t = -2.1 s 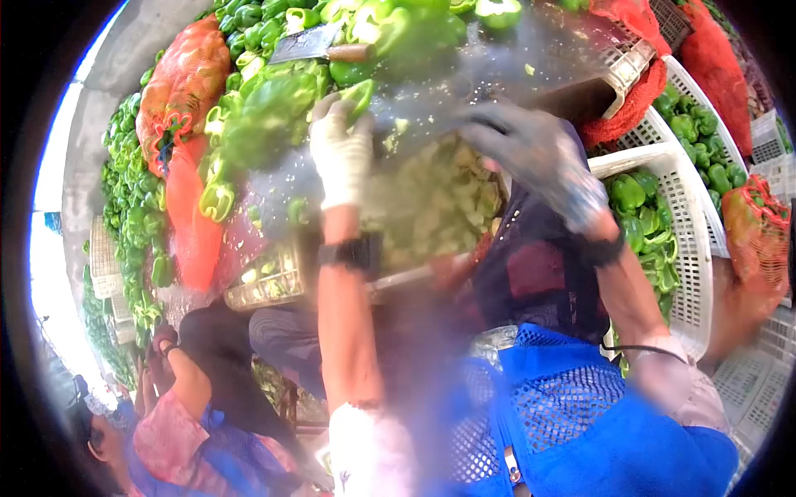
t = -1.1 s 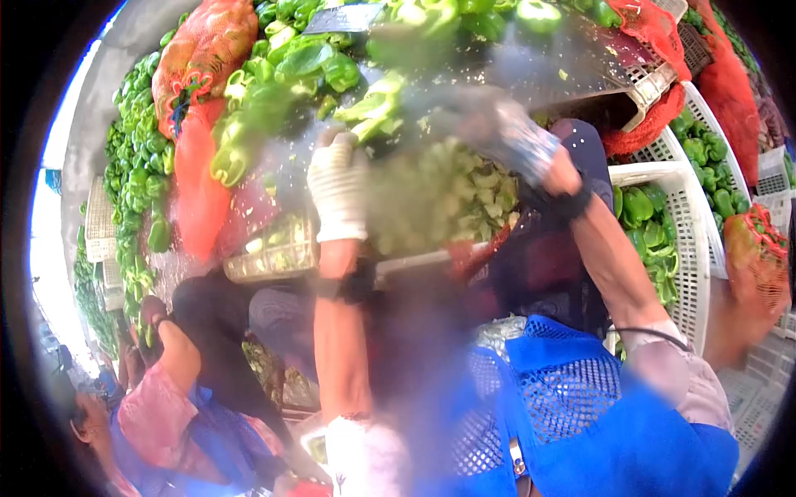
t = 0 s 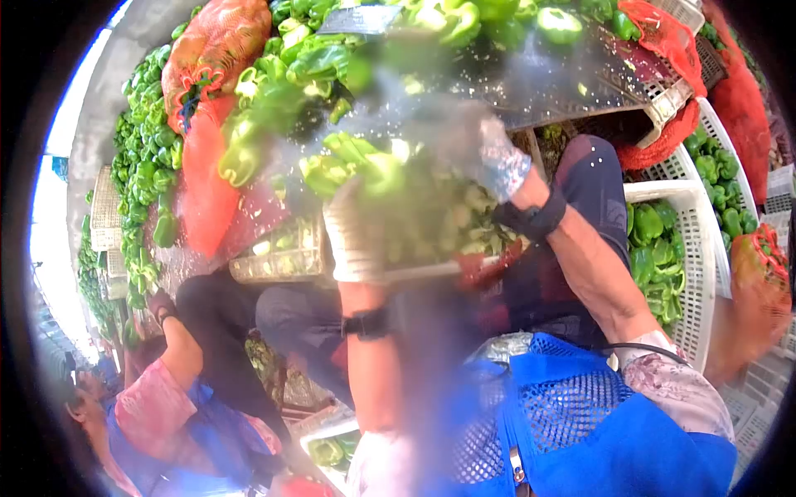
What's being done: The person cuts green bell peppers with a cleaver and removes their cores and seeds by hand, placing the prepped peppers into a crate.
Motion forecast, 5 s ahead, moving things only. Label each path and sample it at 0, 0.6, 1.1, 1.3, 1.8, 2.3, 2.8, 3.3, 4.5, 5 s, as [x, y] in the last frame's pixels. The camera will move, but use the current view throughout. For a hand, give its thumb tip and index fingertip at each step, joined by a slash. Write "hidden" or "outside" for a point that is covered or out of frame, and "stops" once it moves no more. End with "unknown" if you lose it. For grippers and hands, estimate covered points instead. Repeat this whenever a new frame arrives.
cleaver with wooden handle: [369, 21] [369, 64] [371, 129] [361, 151] [336, 150] [345, 135] [345, 135] [340, 134] [408, 107] [387, 118]
cut green pepper section: [356, 163] [344, 171] [336, 167] [335, 169] [341, 175] [332, 182] [321, 170] [320, 166] [355, 161] [359, 151]
left hand: [372, 184]/[369, 165] [346, 169]/[343, 156] [319, 172]/[310, 162] [318, 169]/[315, 161] [320, 170]/[315, 162] [312, 186]/[301, 172] [324, 179]/[300, 169] [329, 167]/[319, 156] [349, 179]/[343, 150] [331, 159]/[320, 144]
right hand: [418, 126]/[413, 114] [406, 39]/[400, 25] [433, 176]/[416, 131] [421, 188]/[403, 156] [398, 170]/[382, 163] [398, 167]/[393, 157] [421, 191]/[404, 165] [381, 158]/[376, 148] [466, 122]/[461, 118] [446, 155]/[434, 133]

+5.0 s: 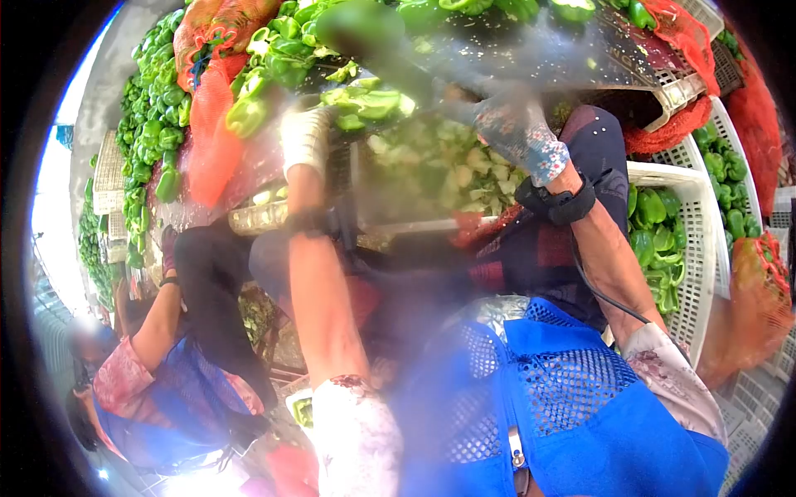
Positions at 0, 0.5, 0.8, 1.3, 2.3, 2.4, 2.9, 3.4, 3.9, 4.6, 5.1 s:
cleaver with wooden handle: [396, 67] [376, 82] [371, 83] [381, 81] [398, 78] stops
cut green pepper section: [366, 103] [363, 110] [361, 112] [382, 92] hidden hidden hidden hidden hidden hidden hidden
green pepper half: [245, 117] [245, 117] [245, 117] [245, 117] [245, 114] [250, 115] [260, 127] [339, 123] [393, 162] [392, 160] [394, 141]
left hand: [338, 108]/[328, 95] [343, 105]/[332, 98] [342, 111]/[327, 105] [377, 113]/[361, 99] [253, 115]/[246, 117] [237, 121]/[227, 122] [255, 123]/[252, 123] [332, 131]/[331, 121] [360, 135]/[391, 134] [361, 145]/[378, 131] [406, 156]/[372, 117]
right hand: [450, 100]/[439, 80] [419, 111]/[419, 99] [423, 99]/[411, 89] [423, 103]/[422, 67] [403, 135]/[385, 117] [404, 145]/[386, 127] [402, 153]/[392, 140] [345, 132]/[354, 96] [414, 119]/[412, 112] [412, 141]/[407, 129] [413, 158]/[388, 140]

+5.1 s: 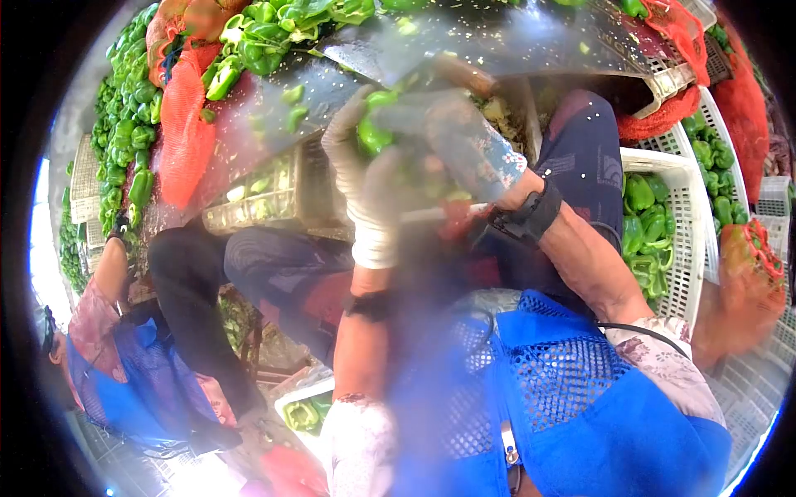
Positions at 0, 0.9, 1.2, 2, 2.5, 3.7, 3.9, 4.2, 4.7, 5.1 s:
cleaver with wooden handle: [379, 62] [379, 62] [379, 62] [379, 62] [379, 62] [401, 43] [403, 43] [402, 42] [418, 49] [436, 55]
green pepper half: [379, 124] [363, 165] [383, 162] [326, 162] [643, 159] hidden hidden hidden hidden hidden
left hand: [393, 141]/[354, 99] [326, 142]/[350, 118] [370, 136]/[385, 115] [308, 135]/[342, 108] [208, 84]/[213, 89] [230, 19]/[228, 17] [247, 21]/[242, 18] [247, 33]/[245, 24] outside outside
right hand: [400, 143]/[372, 124] [417, 120]/[402, 111] [403, 150]/[395, 135] [401, 144]/[389, 111] [663, 166]/[670, 125] [475, 62]/[454, 29] [474, 63]/[453, 29] [475, 59]/[453, 30] [480, 63]/[460, 31] [499, 74]/[483, 38]

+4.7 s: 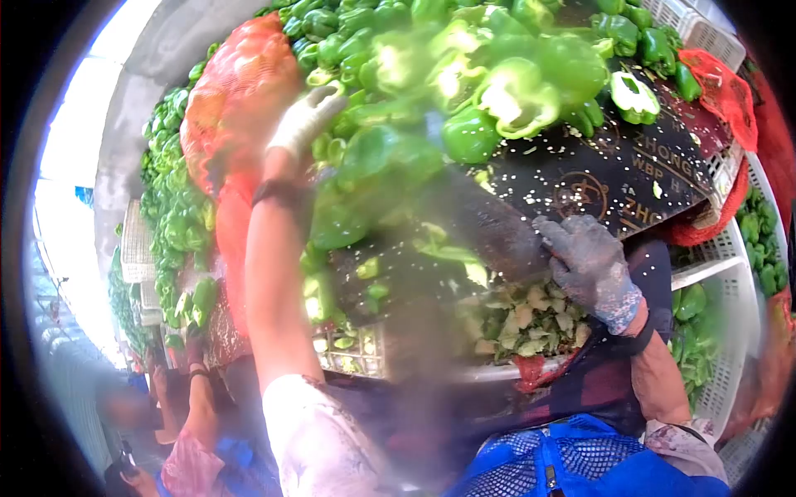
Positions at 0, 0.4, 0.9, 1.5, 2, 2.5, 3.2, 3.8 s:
cleaver with wooden handle: [500, 231] [522, 241] [545, 216] [552, 213] [547, 217] [554, 217] [552, 210] [561, 230]
left hand: [347, 106]/[335, 99] [385, 143]/[376, 121] [359, 178]/[332, 191] [422, 82]/[418, 53] [412, 93]/[404, 83] [403, 115]/[396, 108] [470, 65]/[455, 44] [391, 60]/[366, 39]
right hand: [564, 255]/[546, 220] [581, 266]/[570, 231] [602, 255]/[597, 219] [604, 249]/[598, 216] [600, 251]/[597, 222] [603, 250]/[599, 221] [598, 250]/[593, 228] [610, 256]/[606, 229]

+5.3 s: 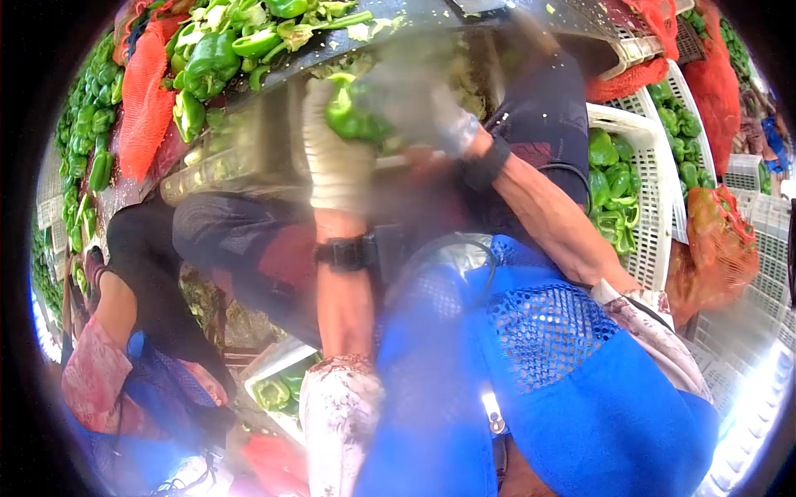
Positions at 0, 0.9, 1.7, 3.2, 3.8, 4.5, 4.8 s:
green pepper half: [356, 112] [375, 105] [373, 128] [351, 40] [635, 79] hidden hidden
left hand: [331, 85]/[353, 76] [377, 107]/[369, 67] [354, 96]/[360, 68] [349, 67]/[335, 40] [282, 17]/[272, 14] outside outside
right hand: [361, 109]/[354, 86] [386, 150]/[383, 129] [380, 99]/[379, 83] [376, 62]/[337, 34] [632, 98]/[643, 59] [427, 42]/[411, 15] outside

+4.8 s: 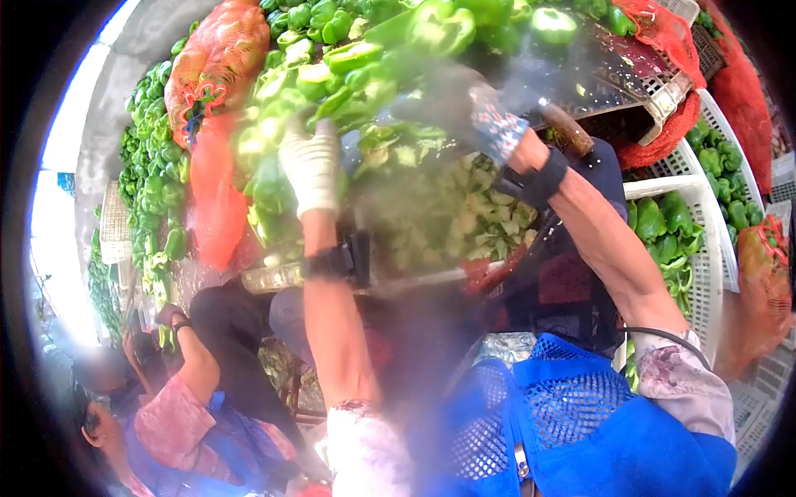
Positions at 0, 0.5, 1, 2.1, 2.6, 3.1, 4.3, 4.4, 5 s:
cleaver with wooden handle: [520, 94] [520, 94] [520, 94] [522, 98] [387, 268] [409, 201] [567, 91] stops
long green pepper section: [354, 99] [353, 169] [368, 198] [382, 207] [384, 191] [399, 191] [490, 191] [489, 190] [469, 193]
left hand: [325, 121]/[314, 108] [342, 192]/[336, 177] [358, 222]/[357, 201] [339, 206]/[368, 183] [352, 200]/[370, 179] [381, 213]/[403, 188] [475, 170]/[487, 144] [499, 183]/[494, 153] [435, 171]/[461, 158]
right hand: [407, 99]/[403, 68] [419, 114]/[409, 98] [394, 155]/[388, 110] [560, 145]/[567, 122] [502, 255]/[480, 232] [514, 185]/[503, 166] [507, 186]/[504, 156] [511, 189]/[514, 166] [555, 195]/[552, 167]

